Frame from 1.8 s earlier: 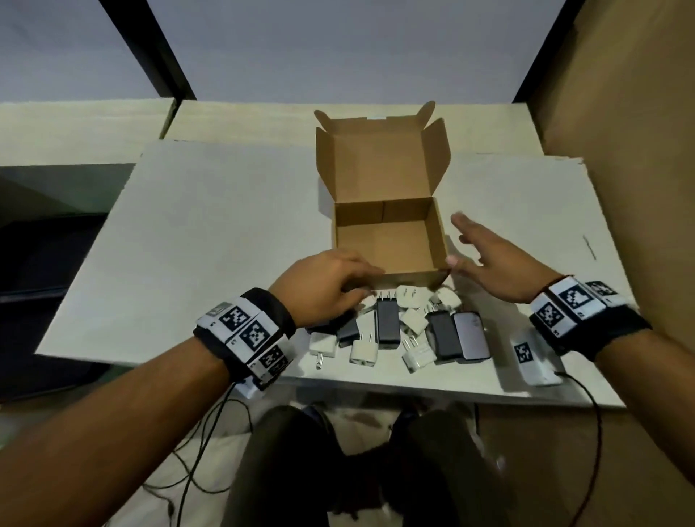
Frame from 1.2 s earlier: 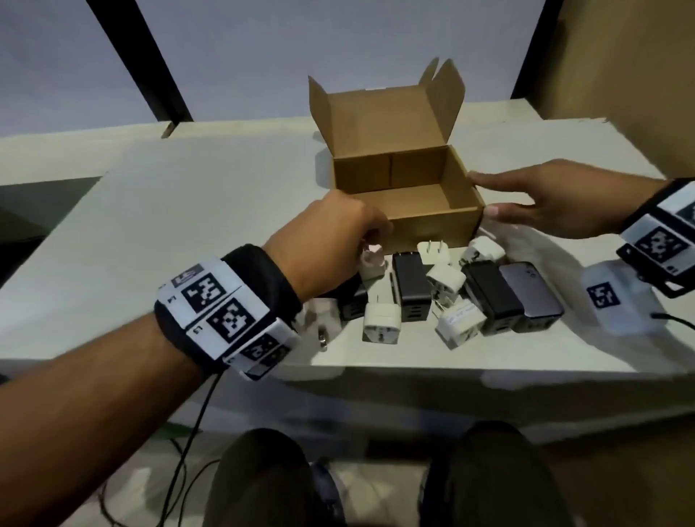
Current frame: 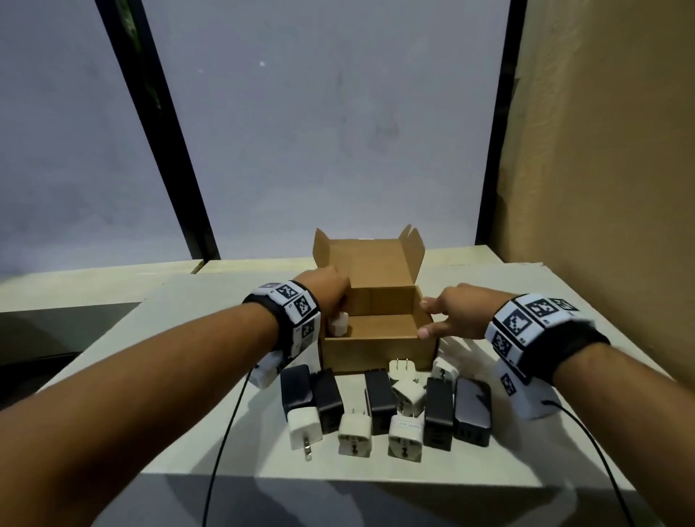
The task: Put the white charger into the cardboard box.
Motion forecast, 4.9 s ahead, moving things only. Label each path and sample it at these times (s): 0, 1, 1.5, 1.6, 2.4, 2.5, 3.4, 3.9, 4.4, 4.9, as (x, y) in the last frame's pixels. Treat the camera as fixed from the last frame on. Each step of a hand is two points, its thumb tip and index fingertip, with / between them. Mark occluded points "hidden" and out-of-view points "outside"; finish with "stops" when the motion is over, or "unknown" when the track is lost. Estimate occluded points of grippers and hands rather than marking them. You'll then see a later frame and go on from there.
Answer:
white plug adapter: (402, 371) (402, 371) (404, 371) (403, 370) (397, 339) (380, 313) (356, 327) (359, 320) stops
left hand: (338, 306)/(340, 305) (381, 334)/(391, 327) (408, 360)/(406, 349) (409, 362)/(405, 348) (401, 322)/(398, 318) (384, 298)/(383, 295) (366, 318)/(364, 303) (365, 320)/(360, 311) (363, 309)/(368, 291) (291, 436)/(324, 399)
right hand: (416, 333)/(425, 312) (413, 336)/(414, 299) (407, 329)/(411, 291) (405, 330)/(409, 293) (406, 335)/(414, 302) stops

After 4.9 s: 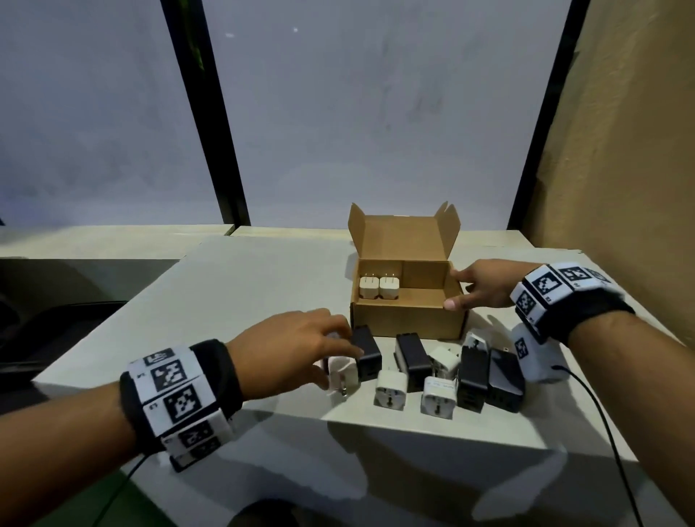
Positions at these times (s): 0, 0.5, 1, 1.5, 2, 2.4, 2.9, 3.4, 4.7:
white plug adapter: (342, 373) (337, 386) (332, 382) (328, 340) (411, 240) (419, 271) hidden hidden hidden
left hand: (332, 385)/(363, 356) (348, 411)/(362, 371) (363, 405)/(346, 367) (343, 364)/(345, 328) (425, 255)/(424, 223) (420, 276)/(414, 261) (421, 291)/(408, 268) (428, 293)/(418, 272) (443, 291)/(432, 288)

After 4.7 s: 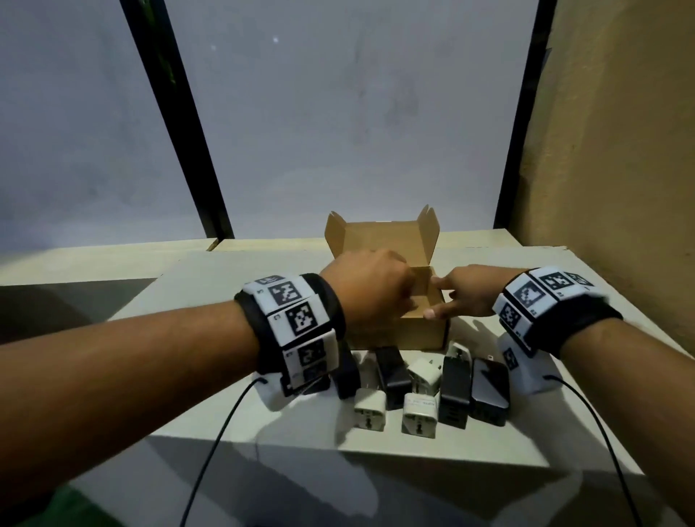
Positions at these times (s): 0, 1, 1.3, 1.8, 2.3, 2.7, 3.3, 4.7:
white plug adapter: (369, 409) (356, 390) (369, 295) (402, 273) (411, 279) hidden hidden (412, 296)
left hand: (418, 301)/(407, 298) (357, 414)/(369, 377) (369, 322)/(392, 293) (394, 283)/(421, 267) (418, 295)/(426, 282) (417, 300)/(418, 286) (418, 295)/(414, 282) (332, 316)/(327, 298)

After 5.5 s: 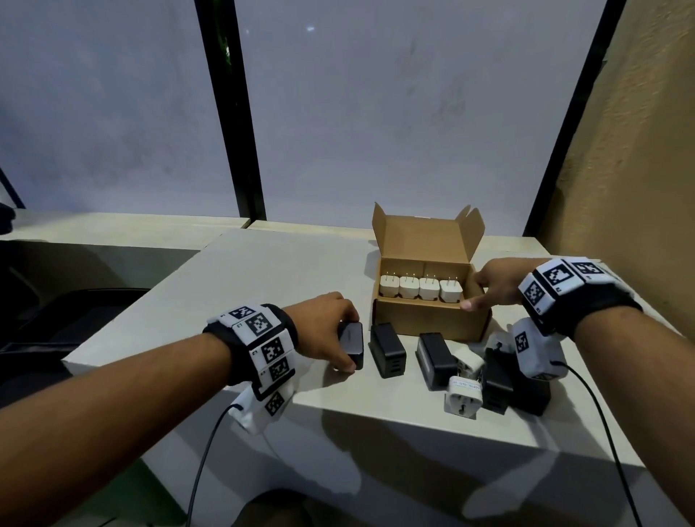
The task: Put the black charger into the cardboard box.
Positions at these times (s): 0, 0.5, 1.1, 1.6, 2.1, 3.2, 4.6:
dark gray charger: (351, 343) (373, 288) (403, 267) (402, 279) (394, 285) (392, 291) (393, 293)
left hand: (358, 367)/(357, 322) (373, 318)/(388, 268) (405, 289)/(409, 239) (413, 297)/(412, 266) (392, 304)/(400, 275) (387, 295)/(391, 284) (405, 377)/(392, 334)

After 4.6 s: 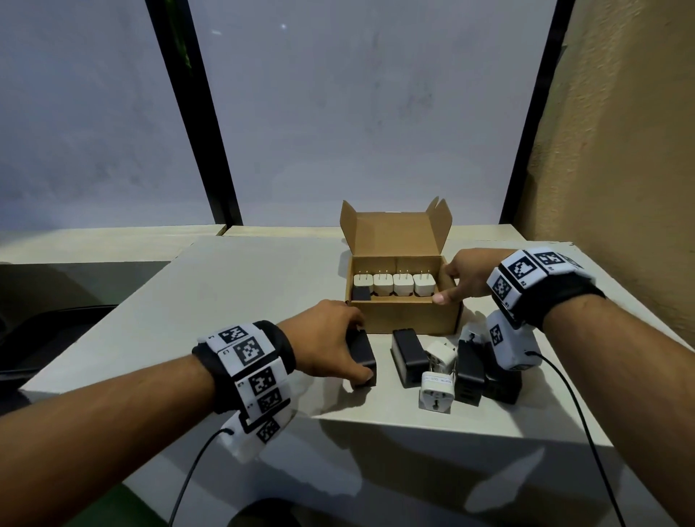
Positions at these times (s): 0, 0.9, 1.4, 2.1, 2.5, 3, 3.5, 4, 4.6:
black charger: (361, 355) (379, 279) (380, 289) stops
black charger: (409, 356) (409, 356) (409, 356) (409, 356) (409, 356) (409, 356) (408, 354) (392, 355) (401, 269)
left hand: (376, 376)/(364, 333) (388, 298)/(385, 258) (383, 302)/(386, 275) (372, 297)/(383, 280) (369, 297)/(382, 287) (373, 295)/(383, 295) (425, 361)/(420, 322) (404, 372)/(403, 325) (410, 290)/(412, 240)

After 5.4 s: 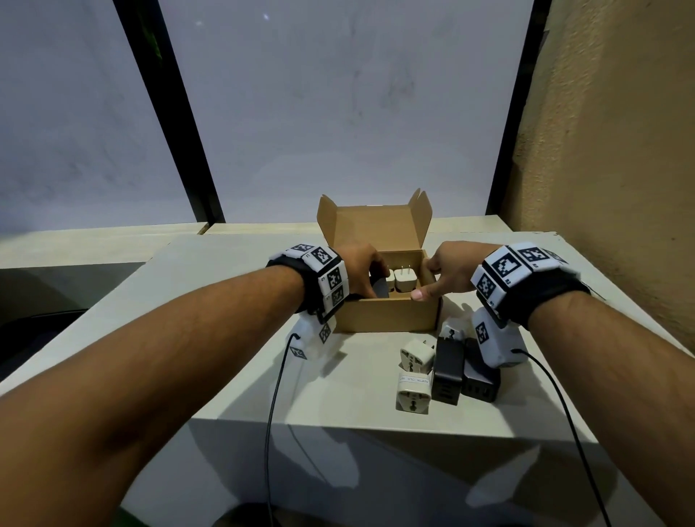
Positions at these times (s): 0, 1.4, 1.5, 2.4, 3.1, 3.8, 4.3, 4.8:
black charger: (447, 371) (447, 371) (447, 371) (456, 351) (395, 269) (401, 284) (398, 287) (398, 289)
left hand: (380, 303)/(386, 274) (377, 294)/(382, 283) (383, 288)/(385, 271) (465, 396)/(469, 342) (411, 293)/(396, 258) (405, 299)/(404, 272) (398, 297)/(401, 285) (387, 297)/(390, 280)
right hand: (409, 294)/(445, 283) (407, 295)/(445, 286) (408, 294)/(441, 285) (421, 289)/(429, 275) (409, 295)/(425, 274) (409, 295)/(425, 270) (408, 295)/(424, 266) (408, 295)/(425, 261)

